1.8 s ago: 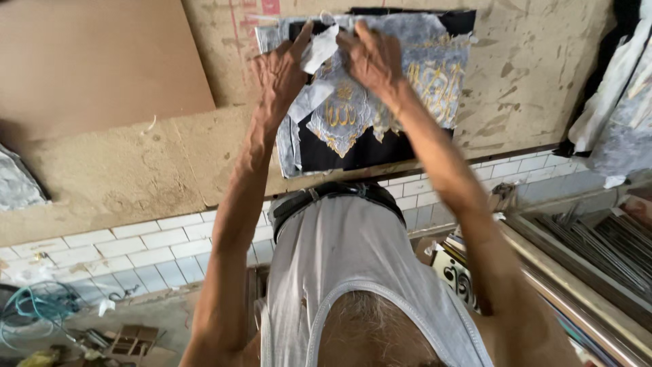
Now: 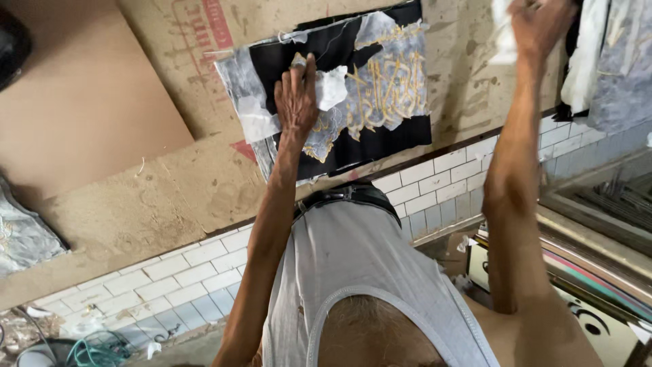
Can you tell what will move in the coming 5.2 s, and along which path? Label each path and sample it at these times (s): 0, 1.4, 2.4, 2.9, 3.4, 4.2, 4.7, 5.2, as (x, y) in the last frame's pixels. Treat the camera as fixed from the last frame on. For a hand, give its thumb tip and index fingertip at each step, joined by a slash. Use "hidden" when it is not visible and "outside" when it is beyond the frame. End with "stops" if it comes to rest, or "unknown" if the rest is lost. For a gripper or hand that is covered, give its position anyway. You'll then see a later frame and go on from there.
stack of black cloth with gold embroidered calligraphy: (331, 97) (331, 97) (330, 117) (468, 96) (406, 131) (347, 130) (357, 123) (364, 130)
white scrap of backing paper: (259, 122) (259, 122) (188, 118) (194, 163) (221, 179) (295, 162) (273, 158) (337, 141)
left hand: (308, 82)/(308, 52) (370, 86)/(365, 53) (176, 70)/(169, 67) (194, 125)/(183, 116) (214, 143)/(208, 134) (279, 124)/(273, 128) (248, 134)/(244, 133) (302, 119)/(300, 119)

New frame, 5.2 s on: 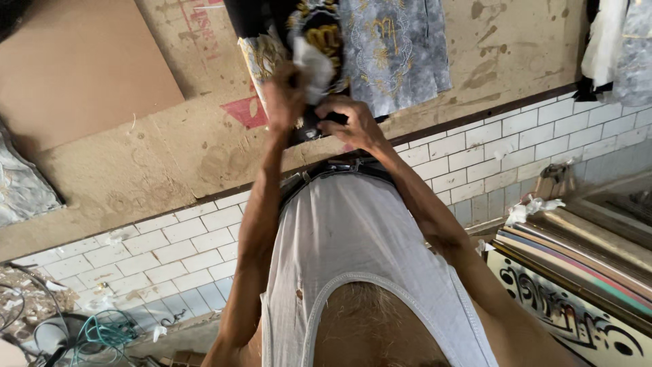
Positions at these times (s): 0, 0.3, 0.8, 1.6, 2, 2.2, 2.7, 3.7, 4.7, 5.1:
stack of black cloth with gold embroidered calligraphy: (341, 51) (269, 82) (275, 82) stops
white scrap of backing paper: (314, 66) (83, 117) (314, 82) (316, 92) (320, 94) (327, 89) (333, 85) (330, 74) (346, 54) (350, 52)
small torn white backing paper piece: hidden hidden hidden hidden hidden hidden hidden (370, 90) (376, 70) (459, 49)
left hand: (298, 76)/(297, 78) (79, 111)/(61, 110) (301, 84)/(298, 68) (299, 91)/(309, 71) (314, 120)/(322, 96) (326, 122)/(328, 91) (339, 129)/(329, 87) (342, 125)/(326, 76) (357, 106)/(341, 60) (360, 105)/(347, 58)
right hand: (325, 125)/(325, 112) (374, 102)/(376, 88) (321, 128)/(322, 106) (343, 118)/(348, 112) (334, 128)/(336, 117) (342, 121)/(344, 114) (348, 109)/(348, 114) (375, 78)/(372, 78) (397, 68)/(393, 72) (458, 58)/(458, 54)

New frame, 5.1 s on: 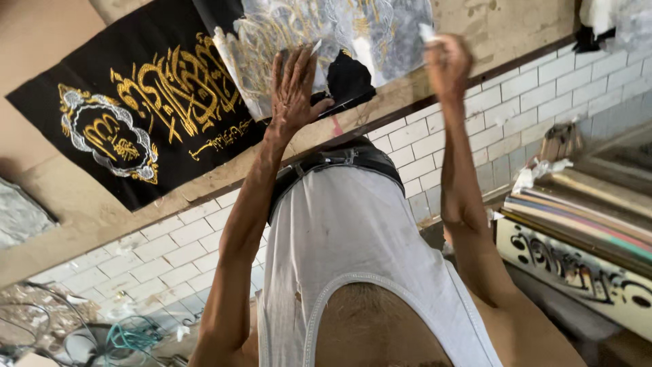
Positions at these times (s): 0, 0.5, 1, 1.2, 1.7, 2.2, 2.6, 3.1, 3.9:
stack of black cloth with gold embroidered calligraphy: (236, 73) (236, 73) (236, 73) (236, 73) (236, 73) (247, 64) (231, 41) stops
white scrap of backing paper: (316, 47) hidden hidden hidden hidden (239, 19) (244, 16) (241, 19) hidden
small torn white backing paper piece: (428, 35) (465, 64) (384, 73) (409, 52) (508, 118) hidden hidden hidden hidden
torn white backing paper piece: hidden hidden hidden hidden hidden (276, 10) outside outside hidden
left hand: (333, 101)/(313, 54) (354, 99)/(339, 49) (376, 88)/(364, 41) (373, 93)/(364, 45) (371, 89)/(362, 46) (230, 21)/outside (251, 17)/outside (248, 21)/outside (309, 13)/outside
right hand: (428, 44)/(428, 39) (480, 47)/(479, 45) (384, 79)/(394, 67) (419, 48)/(421, 57) (523, 120)/(544, 109) (287, 7)/(268, 2) (272, 17)/(269, 20) (432, 1)/outside outside

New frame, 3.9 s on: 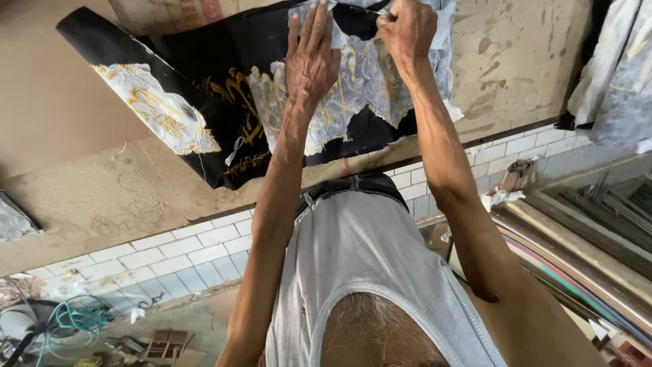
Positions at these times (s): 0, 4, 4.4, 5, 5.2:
left hand: (337, 42)/(328, 4) (413, 66)/(401, 13) outside (327, 120)/(327, 81) (283, 100)/(269, 59)
right hand: (391, 6)/(396, 14) (424, 160)/(424, 158) (429, 152)/(442, 138) (459, 179)/(480, 166) (433, 139)/(446, 128)

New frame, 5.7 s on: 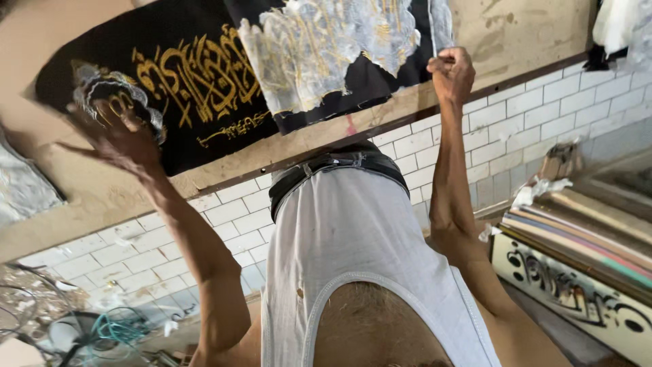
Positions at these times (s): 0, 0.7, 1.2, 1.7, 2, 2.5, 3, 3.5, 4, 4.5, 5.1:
stack of black cloth with gold embroidered calligraphy: (260, 71) (261, 64) (251, 58) stops
crumpled white backing paper strip: hidden hidden hidden outside outside outside outside outside outside outside (444, 106)
left hand: (122, 103)/(92, 93) (155, 108)/(174, 78) (91, 117)/(68, 117) outside (287, 7)/outside (309, 22)/outside (332, 9)/outside (358, 1)/outside (362, 8)/outside outside (408, 12)/outside
right hand: (430, 60)/(439, 56) (251, 99)/(250, 92) (337, 79)/(337, 65) outside outside outside outside outside outside outside (428, 87)/(442, 88)

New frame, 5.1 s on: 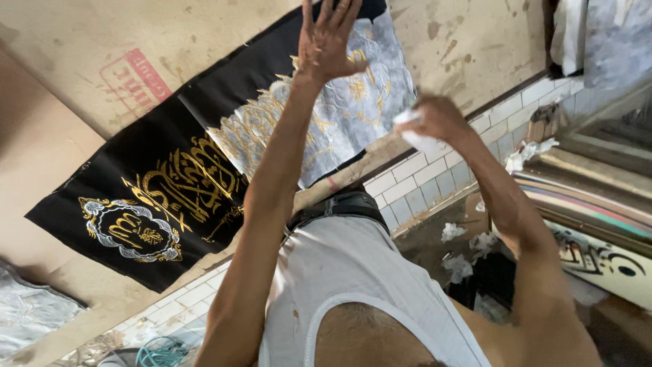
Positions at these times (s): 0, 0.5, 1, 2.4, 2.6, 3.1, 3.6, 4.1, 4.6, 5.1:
crumpled white backing paper strip: (418, 133) (392, 45) (391, 44) hidden hidden hidden hidden hidden hidden hidden
crumpled white backing paper strip: hidden hidden hidden (391, 65) (391, 65) (382, 27) (407, 113) (423, 122) (414, 125) (523, 131)
left hand: (366, 61)/outside (352, 31)/outside (356, 34)/(372, 12) (368, 52)/(372, 5) (371, 39)/outside (368, 8)/outside (366, 4)/outside (378, 106)/(388, 51) (386, 128)/(388, 57) (356, 97)/(347, 36)
right hand: (399, 120)/(413, 113) (378, 46)/(372, 21) (377, 38)/(373, 17) (446, 148)/(450, 146) (450, 128)/(463, 119) (373, 10)/outside (408, 106)/(410, 93) (405, 105)/(412, 97) (405, 82)/(408, 83) (529, 137)/(547, 130)

